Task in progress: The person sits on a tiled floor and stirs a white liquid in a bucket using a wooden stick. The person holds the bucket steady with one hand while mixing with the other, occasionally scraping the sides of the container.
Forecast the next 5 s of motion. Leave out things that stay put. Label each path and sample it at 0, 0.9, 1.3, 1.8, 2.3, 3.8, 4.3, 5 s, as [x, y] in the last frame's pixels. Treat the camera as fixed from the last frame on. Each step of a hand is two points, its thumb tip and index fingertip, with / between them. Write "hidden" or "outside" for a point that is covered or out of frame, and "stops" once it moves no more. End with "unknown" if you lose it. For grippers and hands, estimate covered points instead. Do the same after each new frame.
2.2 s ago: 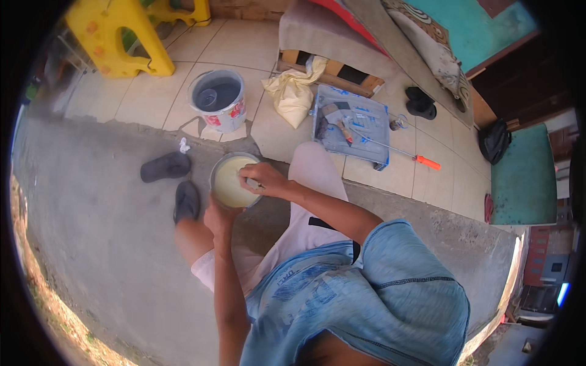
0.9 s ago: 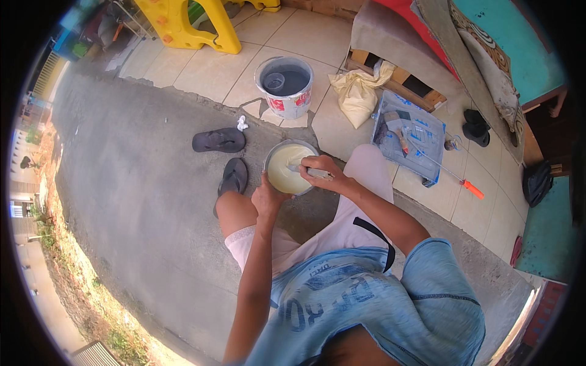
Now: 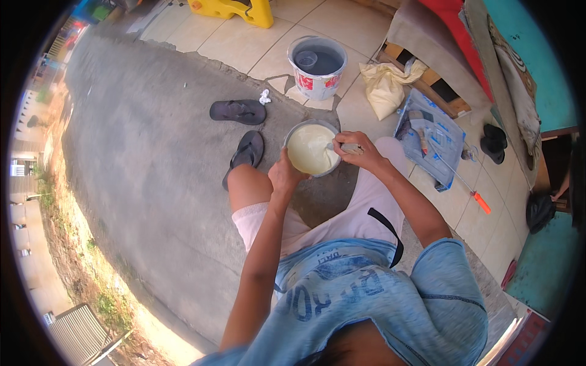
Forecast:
wooden stirring stick: [343, 147] [337, 158] [335, 150] [337, 145] [338, 145] [339, 147] [337, 150] [349, 152]

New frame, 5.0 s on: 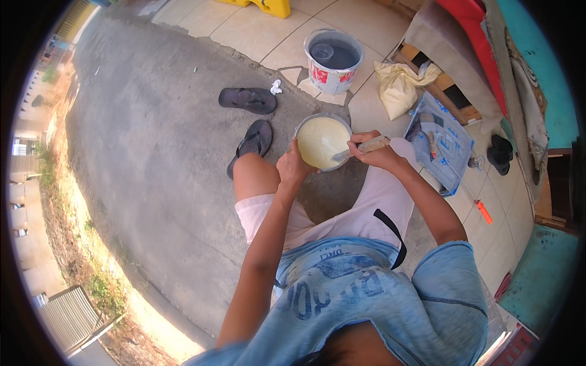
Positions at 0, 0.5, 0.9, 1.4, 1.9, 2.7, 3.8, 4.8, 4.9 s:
wooden stirring stick: [360, 149] [360, 148] [356, 149] [359, 147] [359, 144] [376, 143] [355, 135] [348, 139] [337, 140]
right hand: [349, 147]/[353, 148] [350, 143]/[356, 146] [349, 141]/[353, 146] [350, 140]/[353, 143] [349, 138]/[352, 141] [405, 129]/[399, 135] [348, 130]/[354, 133] [336, 134]/[343, 139] [327, 134]/[333, 138]

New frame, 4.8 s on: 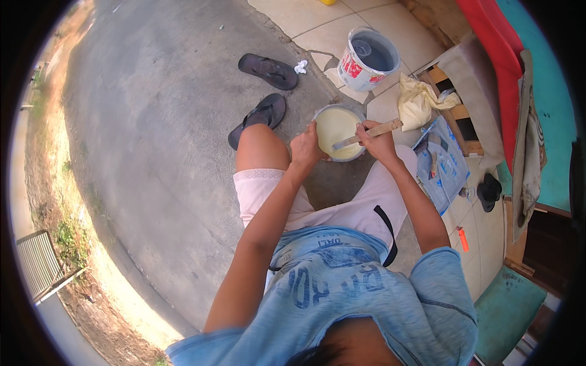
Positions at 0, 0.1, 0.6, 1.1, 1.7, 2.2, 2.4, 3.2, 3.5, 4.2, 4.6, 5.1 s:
wooden stirring stick: [366, 135] [356, 134] [369, 144] [369, 155] [379, 153] [379, 154] [379, 143] [375, 152] [373, 138] [372, 151] [360, 151] [362, 150]
right hand: [357, 128]/[361, 134] [349, 125]/[352, 131] [363, 136]/[365, 142] [363, 147]/[366, 151] [371, 145]/[374, 148] [370, 145]/[373, 150] [374, 133]/[376, 140] [367, 143]/[371, 148] [369, 128]/[372, 137] [365, 141]/[369, 145] [356, 142]/[361, 146] [359, 141]/[364, 146]

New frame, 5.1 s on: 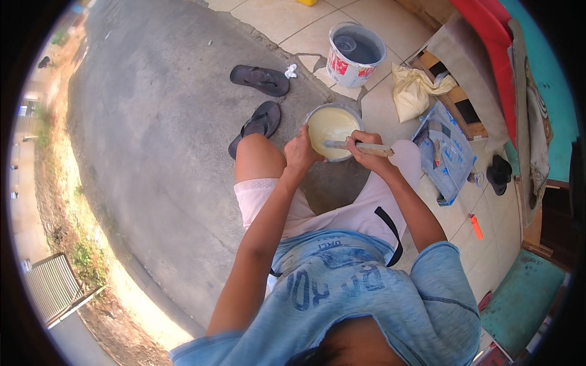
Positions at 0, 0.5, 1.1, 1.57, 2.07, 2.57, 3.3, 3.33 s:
wooden stirring stick: [357, 147] [360, 147] [369, 145] [366, 148] [368, 142] [368, 127] [350, 113] [354, 113]
right hand: [353, 140]/[358, 143] [354, 138]/[360, 143] [358, 138]/[363, 142] [357, 142]/[362, 145] [358, 136]/[363, 141] [358, 121]/[363, 122] [341, 107]/[345, 110] [346, 107]/[350, 110]

